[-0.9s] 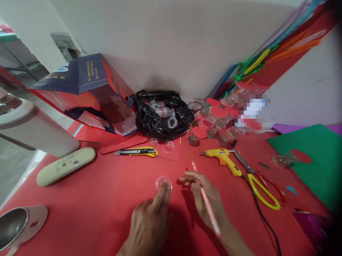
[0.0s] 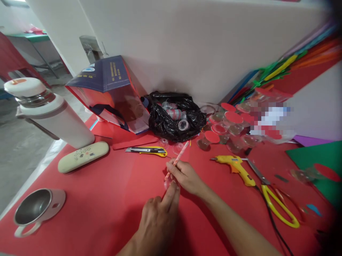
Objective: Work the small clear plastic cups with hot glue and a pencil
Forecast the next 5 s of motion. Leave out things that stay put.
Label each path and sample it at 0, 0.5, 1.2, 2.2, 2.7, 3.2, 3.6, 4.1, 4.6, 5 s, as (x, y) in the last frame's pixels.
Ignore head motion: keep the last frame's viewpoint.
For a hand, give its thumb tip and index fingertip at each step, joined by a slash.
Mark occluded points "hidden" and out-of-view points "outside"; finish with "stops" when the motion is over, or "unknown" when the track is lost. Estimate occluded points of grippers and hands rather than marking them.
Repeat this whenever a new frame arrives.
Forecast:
pink patterned pencil: (177, 160) (173, 161) (194, 162) (196, 208) (164, 209) (197, 245) (221, 226) (241, 204) (236, 201) (227, 203)
small clear plastic cup: (170, 183) (170, 184) (172, 185) (177, 189) (178, 187) (176, 188) (174, 186) (253, 195) (217, 192) (199, 191)
left hand: (163, 210)/(176, 188) (164, 210)/(176, 187) (166, 207)/(176, 186) (163, 201)/(174, 175) (160, 192)/(174, 176) (173, 194)/(180, 193) (170, 189)/(177, 181) (258, 205)/(249, 176) unknown
right hand: (167, 162)/(170, 174) (162, 166)/(167, 176) (183, 164)/(185, 176) (182, 204)/(175, 207) (167, 196)/(161, 196) (183, 223)/(181, 224) (208, 206)/(201, 200) (229, 186)/(215, 190) (229, 185)/(210, 180) (207, 192)/(207, 184)

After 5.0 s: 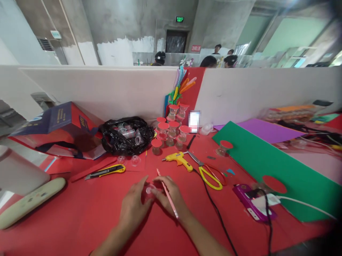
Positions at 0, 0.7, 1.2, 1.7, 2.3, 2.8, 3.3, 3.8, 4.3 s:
pink patterned pencil: (167, 193) (161, 200) stops
left hand: (148, 194)/(147, 177) (137, 213)/(143, 209) (138, 217)/(144, 208) (137, 215)/(143, 207) (137, 211)/(142, 215) (137, 211)/(140, 218) (137, 210)/(144, 212) (137, 208)/(143, 211) (137, 210)/(142, 215)
right hand: (152, 189)/(154, 183) (148, 200)/(148, 190) (148, 199)/(150, 193) (147, 198)/(149, 192) (148, 200)/(150, 193) (146, 199)/(149, 192) stops

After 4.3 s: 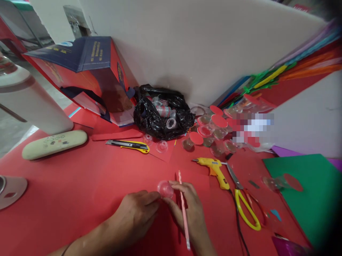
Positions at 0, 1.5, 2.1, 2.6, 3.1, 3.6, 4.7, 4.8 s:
pink patterned pencil: (183, 209) hidden (169, 169) (158, 170) (163, 164) (173, 162) (191, 210) (187, 214)
left hand: (156, 207)/(158, 212) (160, 215)/(174, 192) (168, 216)/(170, 199) (164, 216)/(171, 200) (164, 217)/(172, 195) (163, 217)/(171, 193) (152, 207)/(170, 183) (150, 205)/(170, 182)

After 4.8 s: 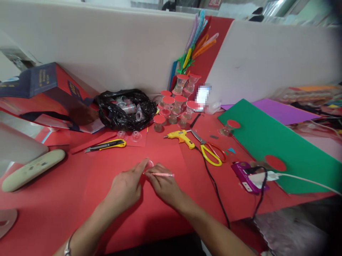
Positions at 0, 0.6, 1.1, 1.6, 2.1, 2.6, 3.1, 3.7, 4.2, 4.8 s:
pink patterned pencil: (159, 174) (179, 163) (193, 150) (194, 149) (193, 150) (194, 149) (194, 150) stops
small clear plastic cup: (149, 166) (148, 167) (150, 167) (162, 164) (163, 165) (163, 165) (163, 165) (165, 164) (165, 165) (161, 166)
left hand: (134, 183)/(146, 161) (142, 177)/(151, 167) (148, 170)/(149, 157) (161, 167)/(159, 152) (162, 168)/(159, 153) (162, 168)/(159, 153) (162, 168)/(161, 154) (167, 165)/(165, 163) (163, 166)/(164, 167) (162, 181)/(164, 167)
right hand: (147, 173)/(143, 179) (166, 162)/(163, 171) (182, 146)/(178, 156) (183, 146)/(178, 154) (182, 146)/(179, 155) (182, 146)/(178, 155) (182, 146)/(178, 155) (181, 147)/(178, 157) (180, 148)/(177, 157) (179, 149)/(176, 158)

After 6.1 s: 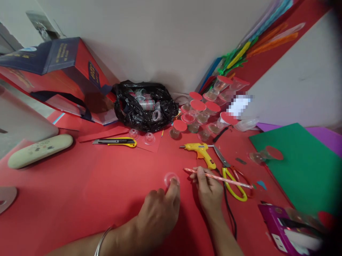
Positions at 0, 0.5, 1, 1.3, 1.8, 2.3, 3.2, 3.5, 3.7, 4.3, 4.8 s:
pink patterned pencil: (217, 178) (230, 179) (211, 168) (179, 158) (178, 151) (171, 155) (166, 156) (175, 152) (189, 156) (213, 187) (208, 197)
left hand: (167, 201)/(175, 185) (166, 200)/(175, 184) (169, 199)/(176, 186) (173, 201)/(176, 187) (171, 201)/(177, 185) (172, 202)/(177, 186) (171, 203)/(178, 186) (170, 202)/(178, 186) (167, 201)/(176, 184) (168, 201)/(181, 180) (163, 201)/(175, 176)
right hand: (200, 168)/(193, 174) (217, 167)/(206, 169) (193, 163)/(189, 167) (167, 161)/(171, 173) (167, 152)/(170, 163) (161, 159)/(166, 171) (157, 162)/(166, 173) (166, 156)/(172, 168) (178, 158)/(181, 171) (196, 180)/(189, 190) (191, 190)/(182, 196)

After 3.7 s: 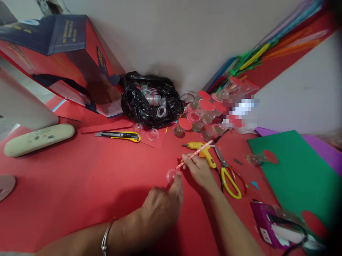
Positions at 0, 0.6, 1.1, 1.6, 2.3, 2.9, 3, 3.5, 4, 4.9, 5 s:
pink patterned pencil: (194, 154) (216, 186) (210, 194) (182, 207) (237, 221) (259, 224) (259, 224) (259, 219) (256, 218) (244, 207) (242, 205)
small clear plastic cup: (173, 177) (175, 176) (177, 178) (181, 177) (181, 179) (196, 180) stops
left hand: (170, 196)/(179, 180) (170, 196)/(183, 177) (166, 195)/(178, 173) (162, 189)/(177, 172) (178, 184)/(185, 173) (191, 183)/(196, 171) (191, 182)/(196, 170) (193, 182)/(198, 170) (192, 183)/(199, 170) (193, 204)/(210, 190) (192, 204)/(209, 190)
right hand: (183, 155)/(185, 168) (200, 178)/(192, 187) (195, 188)/(184, 192) (178, 190)/(169, 187) (219, 200)/(206, 197) (240, 203)/(225, 197) (240, 203)/(225, 197) (240, 198)/(225, 192) (238, 198)/(224, 193) (227, 189)/(213, 187) (225, 188)/(212, 187)

